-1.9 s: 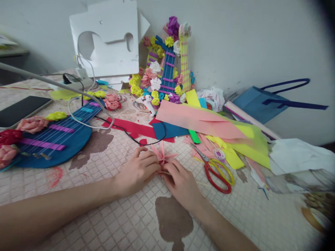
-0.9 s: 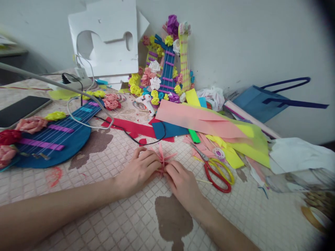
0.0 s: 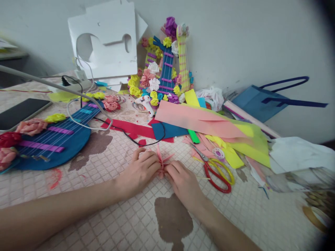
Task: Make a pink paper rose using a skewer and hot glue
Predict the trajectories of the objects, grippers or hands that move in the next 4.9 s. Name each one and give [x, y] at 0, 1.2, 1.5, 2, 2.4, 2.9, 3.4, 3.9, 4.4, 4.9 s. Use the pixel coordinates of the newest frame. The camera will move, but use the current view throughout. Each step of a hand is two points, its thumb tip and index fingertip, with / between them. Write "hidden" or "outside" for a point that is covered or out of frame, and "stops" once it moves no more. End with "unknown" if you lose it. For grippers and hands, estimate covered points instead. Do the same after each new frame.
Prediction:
wooden skewer: [199, 178] [199, 182] [186, 178] [165, 171] [199, 178] [198, 178] [198, 177] hidden hidden hidden
right hand: [168, 172]/[166, 178] [163, 177]/[166, 183] [165, 178]/[164, 183] [165, 178]/[164, 181] [165, 174]/[165, 177] [166, 172]/[165, 178] [167, 171]/[166, 177] [167, 172]/[166, 176] [166, 171]/[163, 174] [162, 178]/[166, 186]

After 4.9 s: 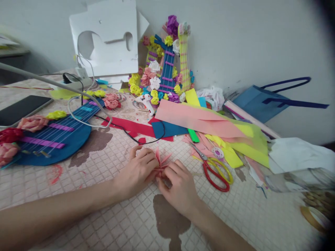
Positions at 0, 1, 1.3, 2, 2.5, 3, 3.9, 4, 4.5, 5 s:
pink paper flower: [160, 165] [159, 168] [159, 167] [160, 167] [152, 166] [141, 170] [140, 171] stops
wooden skewer: hidden hidden hidden [172, 172] [190, 165] [182, 152] [174, 146] stops
white hot glue gun: [146, 102] [146, 102] [146, 102] [146, 102] [146, 102] [146, 102] [177, 93] [184, 108] [167, 167] [166, 170]
left hand: [157, 168]/[158, 171] [156, 169]/[156, 171] [156, 169]/[155, 172] [157, 170]/[157, 172] [146, 166]/[148, 169] [136, 171]/[137, 174] [136, 174]/[137, 176] stops
right hand: [161, 175]/[165, 184] [164, 171]/[163, 175] [163, 171]/[162, 175] [180, 173]/[180, 178] [188, 157]/[187, 160] [170, 127]/[171, 127] [169, 106]/[173, 110] [178, 124]/[180, 127] [170, 175]/[174, 172] [169, 177]/[176, 174]

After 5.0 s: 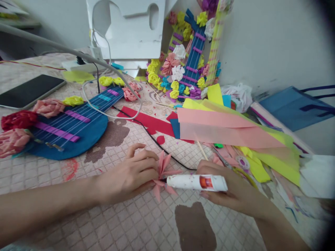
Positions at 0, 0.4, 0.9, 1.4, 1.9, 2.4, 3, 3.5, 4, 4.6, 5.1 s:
pink paper flower: [161, 176] [161, 176] [161, 175] [163, 170] [163, 165] [164, 166] [163, 164] [163, 164] [163, 164] [161, 166] [165, 163]
white hot glue gun: [198, 183] [195, 182] [197, 183] [207, 162] [185, 107] [169, 103] stops
left hand: [157, 181]/[158, 182] [158, 180]/[159, 181] [158, 179]/[160, 180] [159, 172]/[157, 174] [159, 169]/[158, 169] [161, 169]/[157, 169] [160, 166]/[157, 167] [158, 167]/[157, 167] [158, 165]/[159, 161] stops
right hand: [199, 190]/[207, 188] [197, 190]/[208, 191] [200, 192]/[205, 189] [207, 173]/[204, 165] [183, 116]/[183, 114] [170, 109]/[171, 106] [170, 171]/[168, 164] [168, 168]/[167, 161] [174, 160]/[166, 154] [165, 158]/[165, 162] [202, 136]/[199, 142]

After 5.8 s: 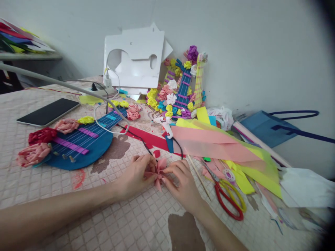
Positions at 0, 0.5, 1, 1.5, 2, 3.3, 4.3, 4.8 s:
pink paper flower: [159, 174] [159, 173] [159, 172] [159, 173] [163, 174] hidden [171, 176] [171, 178]
wooden skewer: [199, 178] [199, 178] [199, 178] [199, 178] [199, 178] [199, 178] [199, 173] [193, 169]
right hand: [166, 177]/[164, 175] [166, 178]/[163, 180] [165, 177]/[163, 173] [165, 176]/[163, 172] [182, 167]/[180, 165] [216, 162]/[215, 167] [210, 182]/[202, 174] [199, 177]/[197, 177]

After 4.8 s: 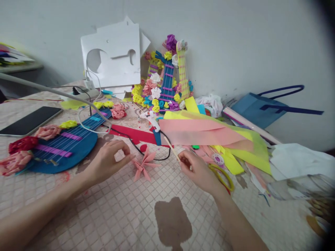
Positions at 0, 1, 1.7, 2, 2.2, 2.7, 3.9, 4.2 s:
wooden skewer: [177, 158] [172, 160] [177, 162] [175, 161] [175, 159] [175, 153] [177, 151] [176, 149]
left hand: [134, 157]/[130, 157] [138, 155]/[139, 157] [136, 157]/[140, 157] [151, 161]/[152, 161] [169, 168]/[167, 165] [175, 157]/[168, 161] unknown
right hand: [183, 164]/[181, 165] [177, 167]/[174, 167] [175, 161]/[173, 160] [174, 159]/[172, 158] [174, 158]/[171, 156] [177, 155]/[173, 156] [179, 153]/[174, 151] [179, 153]/[173, 151]

